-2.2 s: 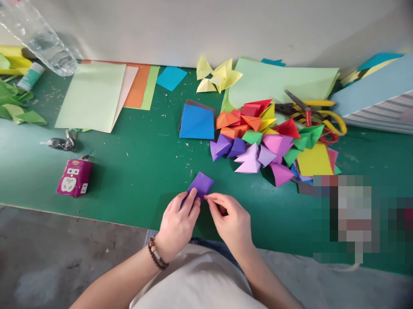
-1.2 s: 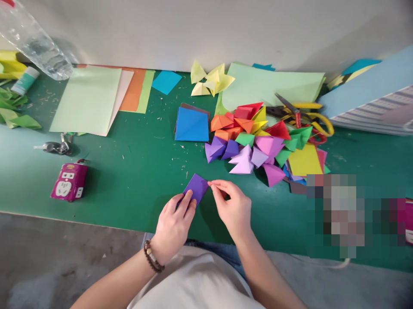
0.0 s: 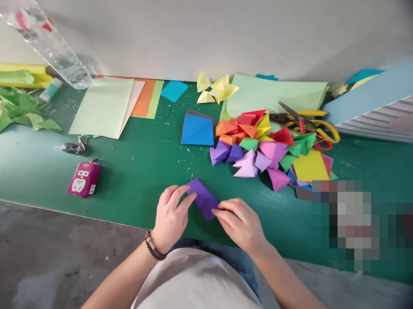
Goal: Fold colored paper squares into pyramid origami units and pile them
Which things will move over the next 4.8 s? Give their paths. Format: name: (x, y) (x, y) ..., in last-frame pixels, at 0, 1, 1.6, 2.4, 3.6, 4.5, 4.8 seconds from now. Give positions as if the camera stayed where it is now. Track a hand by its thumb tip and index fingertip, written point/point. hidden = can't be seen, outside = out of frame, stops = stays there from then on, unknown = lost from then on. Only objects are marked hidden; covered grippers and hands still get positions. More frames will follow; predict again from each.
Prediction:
left hand: (185, 200)/(197, 194) (194, 216)/(198, 211) (198, 219)/(198, 205) (197, 218)/(201, 209) stops
right hand: (218, 211)/(211, 214) (201, 187)/(200, 188) (206, 188)/(207, 187) (205, 186)/(206, 188) (215, 191)/(218, 194) (213, 192)/(214, 196) (211, 205)/(212, 209)

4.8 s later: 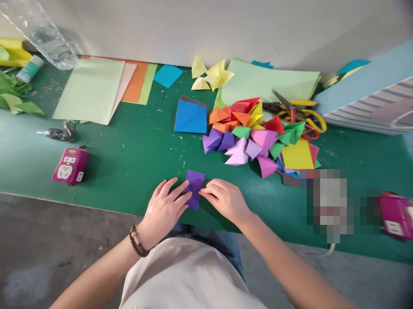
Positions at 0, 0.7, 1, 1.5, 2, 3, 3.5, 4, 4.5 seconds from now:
purple paper square: (194, 190) (195, 193) (196, 190) (203, 200) (203, 199) (195, 199) (196, 197) (198, 191) (198, 188)
left hand: (186, 204)/(193, 195) (191, 210)/(194, 200) (179, 200)/(193, 195) (193, 196)/(202, 194) (195, 204)/(207, 201) (182, 209)/(185, 205) (183, 215)/(187, 208) (198, 225)/(197, 209) (196, 210)/(199, 195)
right hand: (201, 192)/(202, 196) (208, 191)/(207, 178) (207, 184)/(209, 178) (213, 206)/(213, 194) (215, 198)/(217, 209) (219, 210)/(202, 204) (218, 202)/(200, 202) (207, 184)/(209, 184) (202, 179)/(206, 180)

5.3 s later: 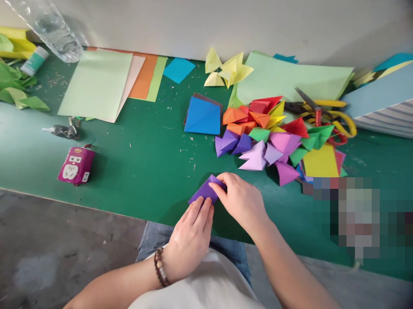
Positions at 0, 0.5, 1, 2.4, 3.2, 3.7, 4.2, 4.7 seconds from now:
left hand: (207, 227)/(212, 207) (206, 227)/(211, 207) (206, 226)/(211, 207) (205, 226)/(209, 205) (203, 224)/(209, 204) (203, 223)/(209, 203) (205, 224)/(208, 204) (213, 220)/(211, 198)
right hand: (213, 182)/(218, 184) (212, 181)/(219, 184) (211, 182)/(218, 184) (212, 180)/(218, 185) (221, 210)/(214, 205) (222, 202)/(218, 200) (232, 190)/(229, 189) (228, 186)/(224, 182)

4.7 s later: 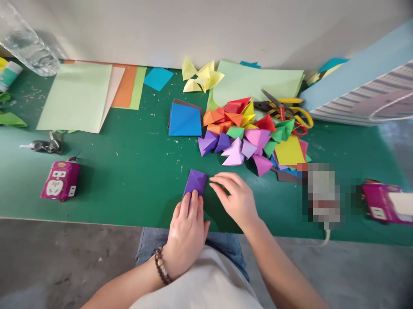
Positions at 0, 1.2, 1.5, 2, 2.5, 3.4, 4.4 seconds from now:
left hand: (204, 219)/(200, 198) (193, 200)/(200, 190) (194, 202)/(200, 189) (193, 201)/(200, 189) (192, 205)/(204, 196) (194, 192)/(205, 187) (188, 196)/(195, 198)
right hand: (213, 184)/(210, 181) (201, 206)/(202, 211) (207, 205)/(205, 202) (206, 182)/(209, 185) (208, 183)/(205, 172) (205, 193)/(210, 193) (206, 192)/(198, 189)

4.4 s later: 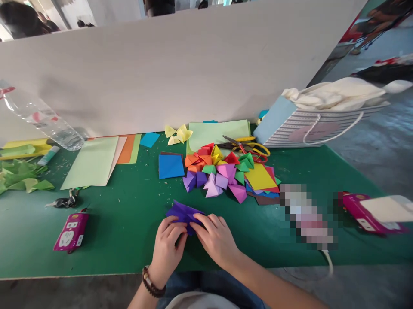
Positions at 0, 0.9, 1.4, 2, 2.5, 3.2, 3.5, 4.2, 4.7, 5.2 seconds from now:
purple paper square: (185, 215) (190, 223) (190, 222) (191, 219) (191, 218) (191, 217) (193, 215) (195, 217) (193, 218) (191, 221)
left hand: (182, 232)/(188, 233) (187, 246)/(192, 236) (188, 249)/(192, 240) (191, 249)/(195, 232) (192, 249)/(196, 233) (194, 246)/(196, 233) (190, 234)/(197, 227) (188, 229)/(198, 222) (188, 234)/(197, 226) (204, 262)/(200, 238)
right hand: (197, 227)/(191, 224) (202, 234)/(198, 233) (200, 228)/(200, 232) (201, 226)/(202, 231) (201, 224)/(203, 231) (202, 225)/(204, 230) (201, 225)/(200, 223) (198, 232)/(199, 239) (201, 243)/(196, 238) (207, 236)/(207, 239)

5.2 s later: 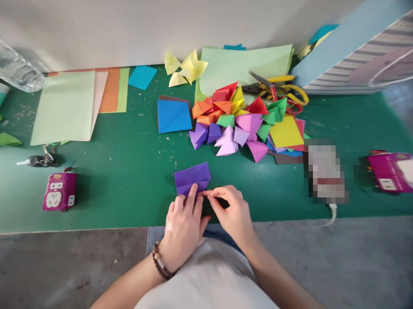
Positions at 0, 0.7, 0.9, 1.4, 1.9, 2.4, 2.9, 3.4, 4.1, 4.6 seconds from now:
purple paper square: (193, 180) (192, 179) (193, 179) (193, 180) (195, 181) (195, 180) (199, 184) (202, 186) (199, 182) (198, 181)
left hand: (205, 216)/(203, 195) (201, 214)/(202, 194) (200, 214)/(201, 194) (193, 205)/(195, 183) (192, 204)/(196, 184) (191, 206)/(201, 194) (195, 208)/(195, 197) (195, 216)/(199, 203) stops
right hand: (211, 195)/(211, 197) (216, 181)/(215, 183) (219, 178)/(218, 180) (208, 184)/(209, 189) (200, 197)/(201, 203) (222, 180)/(217, 166) (214, 197)/(210, 192) (222, 201)/(213, 201) (208, 190)/(212, 193) (205, 188)/(213, 192)

